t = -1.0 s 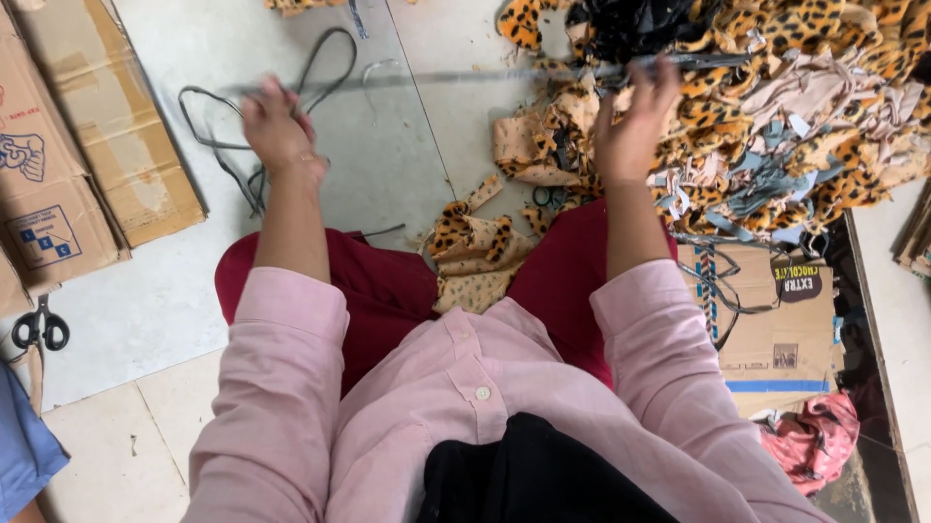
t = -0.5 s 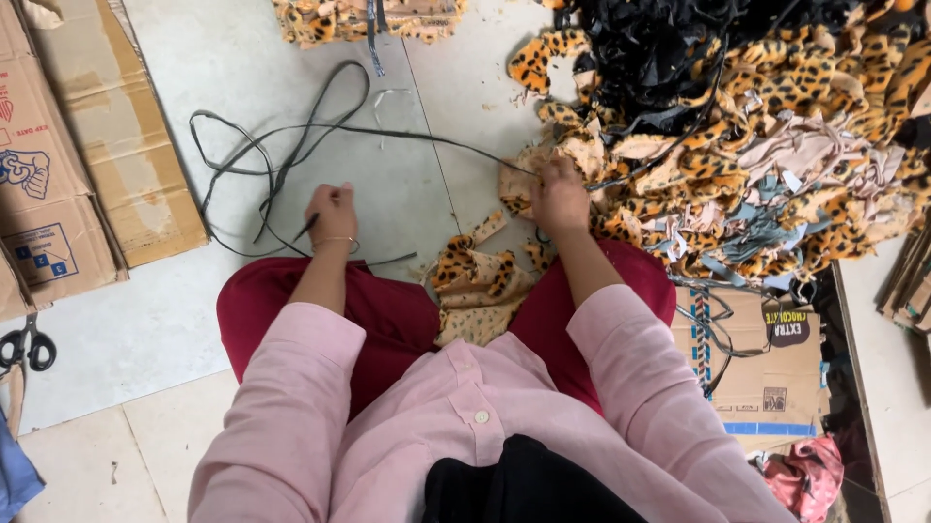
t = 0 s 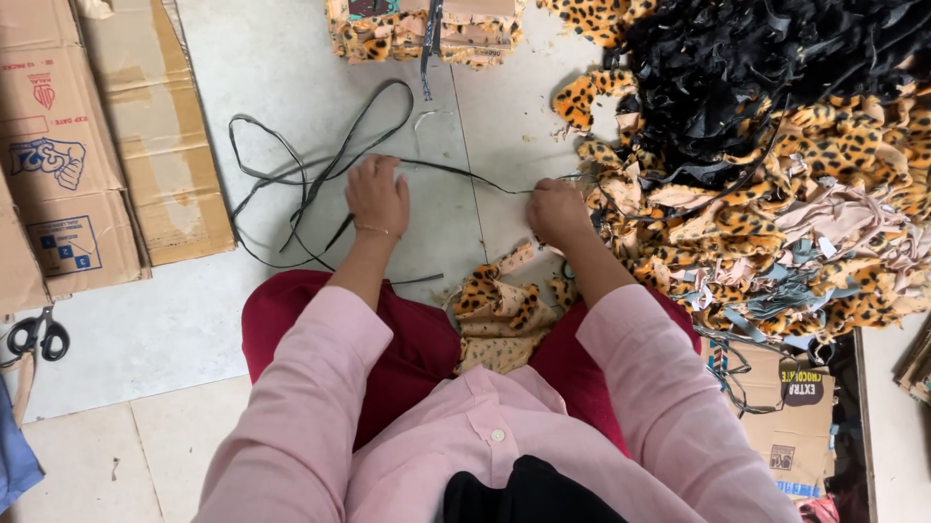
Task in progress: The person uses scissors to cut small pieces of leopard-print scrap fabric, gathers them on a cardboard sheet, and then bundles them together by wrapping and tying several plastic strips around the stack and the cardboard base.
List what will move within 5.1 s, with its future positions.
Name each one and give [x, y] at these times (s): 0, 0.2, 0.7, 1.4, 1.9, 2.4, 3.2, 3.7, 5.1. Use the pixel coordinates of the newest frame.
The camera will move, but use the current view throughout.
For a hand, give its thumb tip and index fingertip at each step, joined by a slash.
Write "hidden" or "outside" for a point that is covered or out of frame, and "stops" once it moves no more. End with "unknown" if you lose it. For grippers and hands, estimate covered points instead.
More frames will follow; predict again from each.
long dark plastic strip: [433, 166] [435, 194] [435, 189] [397, 163] stops
dark plastic strip: [354, 125] [354, 125] [410, 143] [462, 145] [534, 170] [502, 162] [513, 178] [507, 116] [530, 135]
tied bundle of leopard fabric and cardboard: [425, 22] [425, 22] [425, 22] [425, 22] [425, 22] [425, 22] [425, 22] [425, 22] outside
left hand: [402, 181]/[396, 165] [389, 163]/[373, 145] [386, 158]/[388, 164] [494, 185]/[494, 183] [497, 272]/[504, 297] [503, 287]/[507, 299] [455, 253]/[453, 241] [474, 181]/[450, 148] outside
right hand: [528, 205]/[535, 199] [536, 201]/[553, 208] [477, 222]/[453, 194] [540, 97]/[494, 119] unknown

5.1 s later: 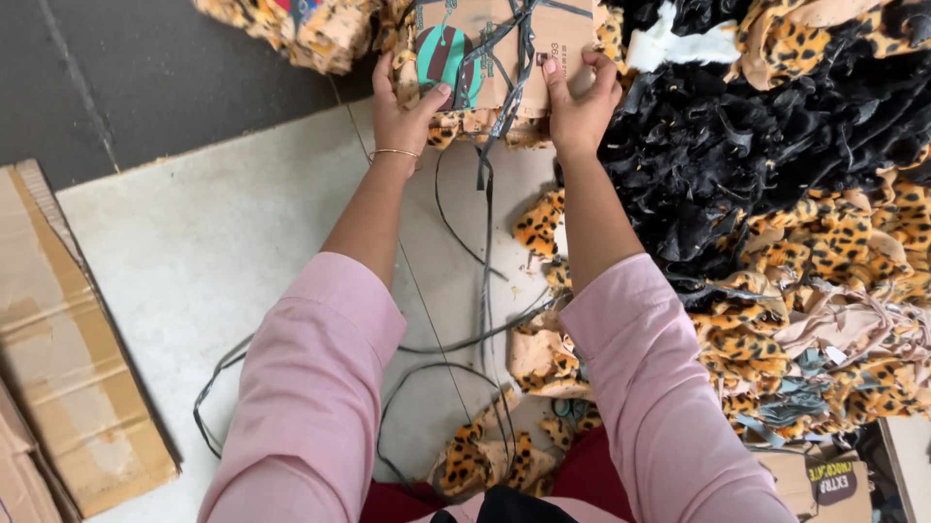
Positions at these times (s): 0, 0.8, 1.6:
dark plastic strip: [486, 276] [482, 285] [479, 321]
tied bundle of leopard fabric and cardboard: [502, 61] [494, 80] hidden
left hand: [444, 85]/[389, 54] [461, 248]/[455, 247] [447, 408]/[441, 390]
right hand: [547, 61]/[581, 56] [480, 242]/[482, 237] [489, 384]/[500, 369]

